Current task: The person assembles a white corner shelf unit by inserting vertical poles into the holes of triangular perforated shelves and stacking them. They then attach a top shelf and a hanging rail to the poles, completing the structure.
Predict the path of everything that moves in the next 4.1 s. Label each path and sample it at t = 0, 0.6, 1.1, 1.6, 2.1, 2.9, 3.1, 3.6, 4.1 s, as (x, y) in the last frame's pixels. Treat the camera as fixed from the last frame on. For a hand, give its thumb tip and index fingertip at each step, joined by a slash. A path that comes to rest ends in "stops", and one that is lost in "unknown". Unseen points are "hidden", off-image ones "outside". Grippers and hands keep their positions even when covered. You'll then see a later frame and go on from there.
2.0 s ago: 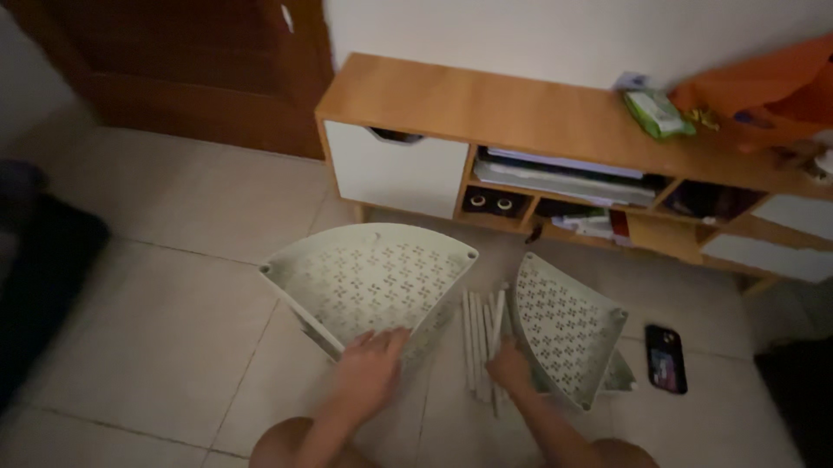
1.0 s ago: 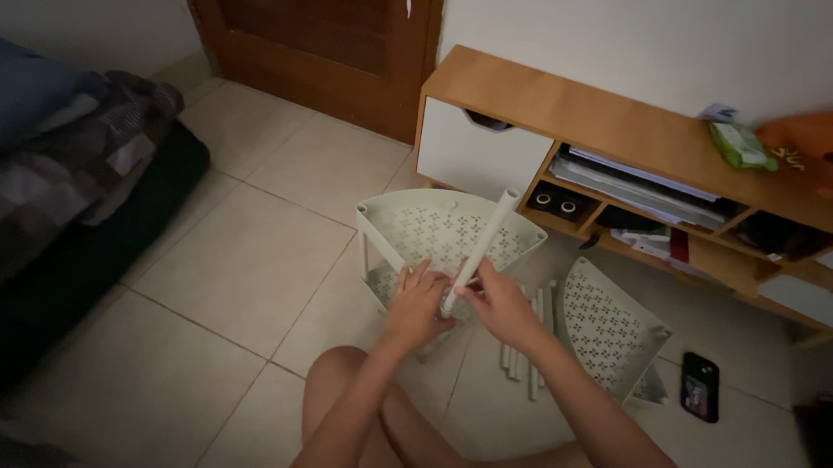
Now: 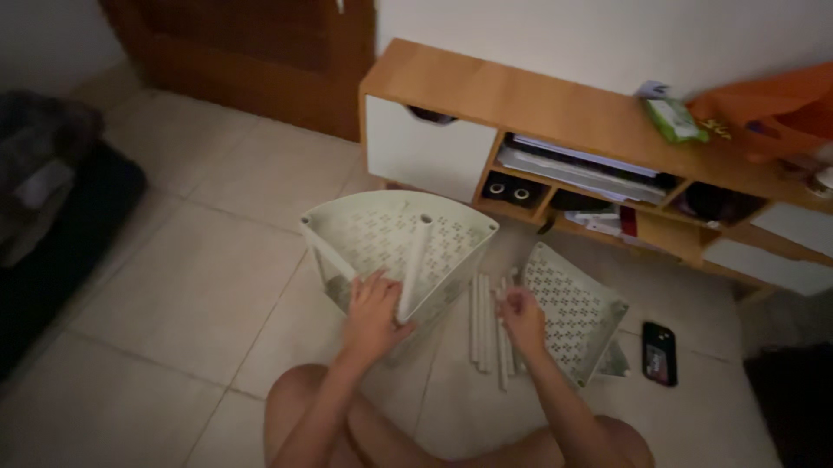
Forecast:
white two-tier corner shelf unit: (393, 254) (394, 250) (399, 259) (391, 257) (385, 243) (386, 225) (382, 233) (372, 261) (376, 269)
white plastic pole: (414, 270) (414, 270) (414, 270) (396, 271) (355, 250) (327, 212) (321, 219) (269, 193) (284, 202)
white plastic pole: hidden hidden (486, 307) (572, 187) (498, 171) (485, 172) (477, 168) (433, 200) (444, 213)
left hand: (411, 325)/(401, 289) (409, 332)/(398, 296) (421, 337)/(402, 305) (463, 252)/(463, 248) (449, 255)/(450, 252) (436, 242)/(438, 238) (429, 242)/(434, 237) (407, 283)/(409, 276) (416, 318)/(414, 290)
right hand: (501, 301)/(505, 296) (474, 343)/(480, 338) (472, 333)/(484, 332) (509, 223)/(517, 211) (482, 222)/(484, 196) (470, 219)/(473, 196) (465, 216)/(470, 195) (457, 289)/(458, 263) (535, 339)/(536, 313)

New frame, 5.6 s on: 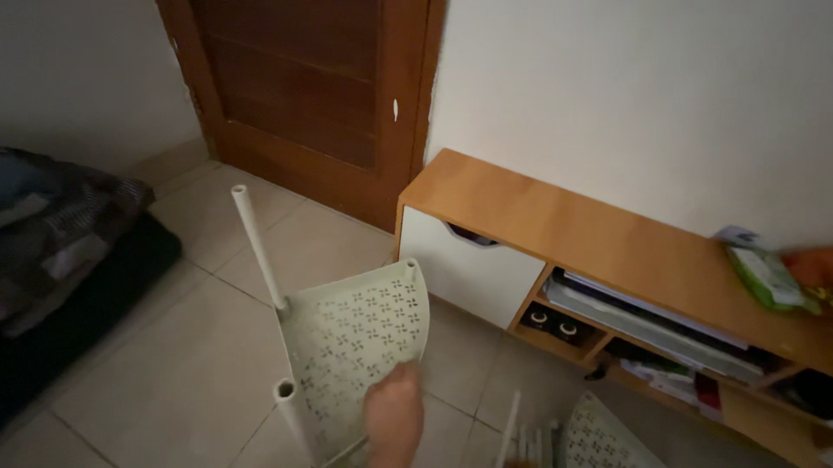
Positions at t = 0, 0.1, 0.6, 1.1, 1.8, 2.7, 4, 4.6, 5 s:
white two-tier corner shelf unit: (354, 351) (348, 354) (358, 377) (361, 374) (367, 372) (369, 368) (390, 378) (394, 375) (403, 402)
white plastic pole: (260, 250) (262, 240) (375, 233) (398, 235) (436, 245) stops
white plastic pole: (297, 423) (259, 422) (201, 303) (219, 289) (268, 280) (268, 280) (268, 280) (268, 280) (284, 291)
white plastic pole: (509, 429) (521, 404) (542, 336) (529, 372) (492, 403) (490, 401) (548, 419) stops
white perforated triangular shelf: (605, 439) (605, 439) (605, 439) (605, 439) (605, 439) (605, 439) outside (708, 319) (523, 218)
left hand: (412, 381)/(411, 370) (397, 392)/(398, 383) (366, 441)/(372, 412) (443, 436)/(440, 427) (438, 451)/(436, 444) (434, 446)/(432, 433) (482, 446)/(475, 436) (495, 435)/(474, 400) (309, 291)/(256, 263)
right hand: (510, 433)/(507, 433) (515, 417)/(509, 414) (496, 344)/(510, 332) (488, 387)/(498, 367) (468, 418)/(476, 399) (461, 415)/(472, 387) outside outside (649, 255)/(667, 230)

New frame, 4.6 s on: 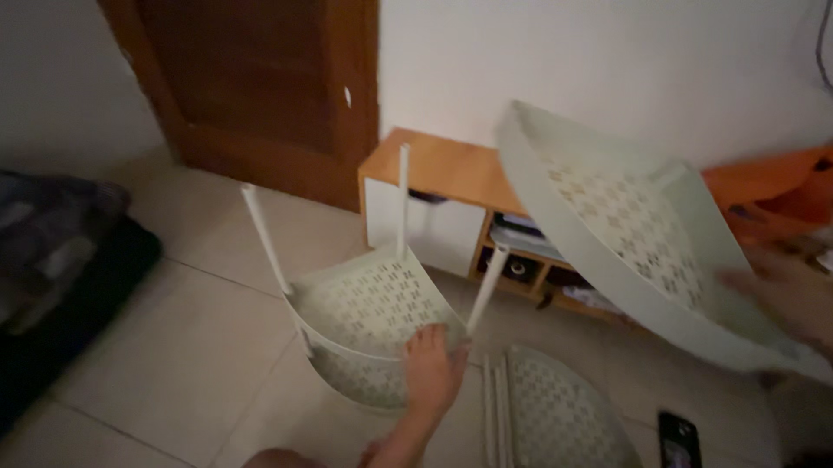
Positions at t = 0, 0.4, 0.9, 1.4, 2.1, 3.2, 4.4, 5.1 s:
white two-tier corner shelf unit: (375, 319) (384, 336) (384, 341) (368, 354) (368, 356) (278, 364) (263, 346) (309, 350)
white plastic pole: (267, 239) (271, 247) (263, 264) (246, 300) (234, 315) (107, 367) (44, 354) (92, 382)
white plastic pole: (487, 289) (487, 289) (487, 289) (487, 289) (473, 296) (363, 273) (334, 265) hidden
white perforated triangular shelf: (631, 241) (461, 179) (401, 209) (381, 219) (363, 223) (211, 230) (174, 212) (197, 248)
left hand: (464, 350)/(443, 326) (291, 257)/(242, 238) (275, 256)/(275, 246) (221, 230)/(244, 213) (205, 223)/(235, 218) (31, 276)/(72, 274) (138, 351)/(108, 338) (238, 261)/(230, 252)
right hand: (721, 276)/(734, 269) (548, 176)/(564, 159) (481, 187)/(485, 178) (466, 189)/(478, 181) (530, 200)/(497, 204) (384, 171)/(369, 181) (325, 153)/(320, 147) (168, 160)/(160, 144)

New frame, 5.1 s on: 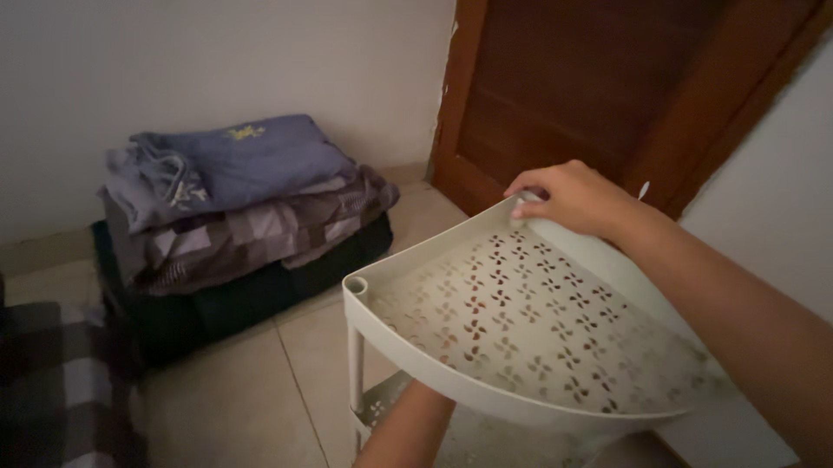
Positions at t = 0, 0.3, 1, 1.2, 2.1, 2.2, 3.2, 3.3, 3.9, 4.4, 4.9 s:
white two-tier corner shelf unit: (495, 439) (494, 448) (477, 430) (475, 446) (466, 433) stops
white perforated triangular shelf: (521, 319) (515, 319) (531, 300) stops
white plastic pole: hidden hidden hidden hidden outside outside outside outside (579, 77) (586, 124) (623, 154)
white plastic pole: hidden hidden hidden hidden outside outside outside outside (532, 146) (533, 174) (560, 194)
white plastic pole: hidden hidden hidden hidden outside outside outside outside (546, 164) (556, 155) (594, 176)
left hand: (493, 319)/(486, 304) (496, 318)/(488, 303) (489, 328)/(477, 317) (503, 379)/(488, 366) outside outside outside outside (529, 185)/(512, 153) (541, 213)/(536, 179) (538, 219)/(534, 191)
right hand: (517, 213)/(512, 192) (510, 215)/(510, 200) (742, 271)/(746, 247) outside outside outside outside outside (773, 384)/(802, 360) (595, 301)/(606, 284) (536, 210)/(535, 185)

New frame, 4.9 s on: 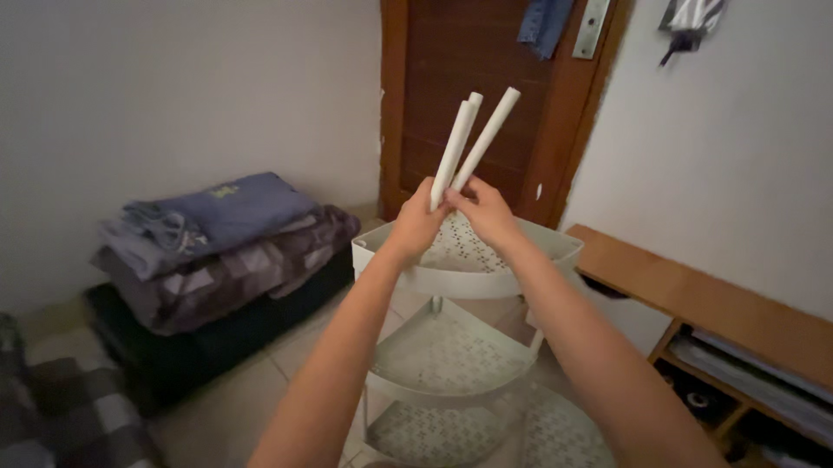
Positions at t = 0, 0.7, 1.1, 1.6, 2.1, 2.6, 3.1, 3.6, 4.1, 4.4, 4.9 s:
white plastic pole: (479, 149) (658, 148) (611, 151) (572, 148) (537, 145) (531, 138) (520, 133) stops
white plastic pole: (445, 169) (387, 162) (378, 189) (361, 183) (325, 186) (320, 187) (320, 184) (283, 166) (252, 157) (246, 157) (261, 159)
white plastic pole: (456, 156) (409, 155) (394, 178) (366, 177) (340, 184) (337, 184) (335, 183) (345, 171) (391, 159) (395, 167) (394, 172)
left hand: (451, 198)/(446, 183) (416, 186)/(410, 180) (403, 201)/(398, 199) (383, 204)/(381, 202) (351, 202)/(346, 199) (354, 206)/(351, 205) (355, 215)/(353, 214) (328, 220)/(328, 219) (283, 205)/(281, 209) (280, 205)/(275, 207) (289, 211)/(279, 217)
right hand: (449, 193)/(447, 181) (612, 179)/(613, 169) (584, 191)/(586, 192) (553, 202)/(555, 173) (518, 198)/(517, 187) (514, 191)/(513, 183) (473, 180)/(480, 165) (347, 199)/(339, 187) (382, 183)/(379, 175) (387, 194)/(385, 181) (386, 213)/(385, 199)

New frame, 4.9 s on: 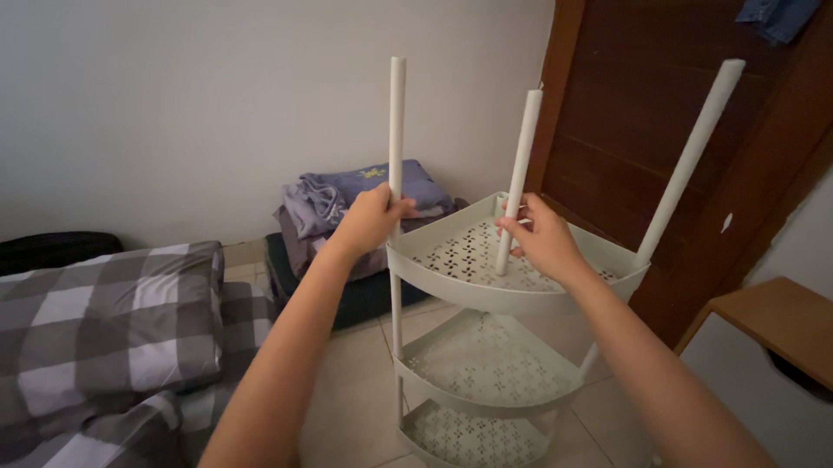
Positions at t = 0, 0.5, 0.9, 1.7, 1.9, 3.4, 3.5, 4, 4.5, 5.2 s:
white plastic pole: (518, 182) (594, 120) (540, 129) (520, 128) (523, 128) (538, 204) stops
left hand: (409, 202)/(401, 206) (447, 258)/(425, 221) (507, 312)/(488, 293) (511, 310)/(495, 290) (512, 311)/(497, 291) (493, 319)/(468, 301) (489, 317)/(466, 299) (486, 321)/(463, 307) (508, 280)/(493, 265) outside
right hand: (502, 222)/(506, 207) (549, 161)/(563, 144) (521, 158)/(534, 146) (509, 161)/(514, 148) (510, 163)/(516, 152) outside outside outside outside outside

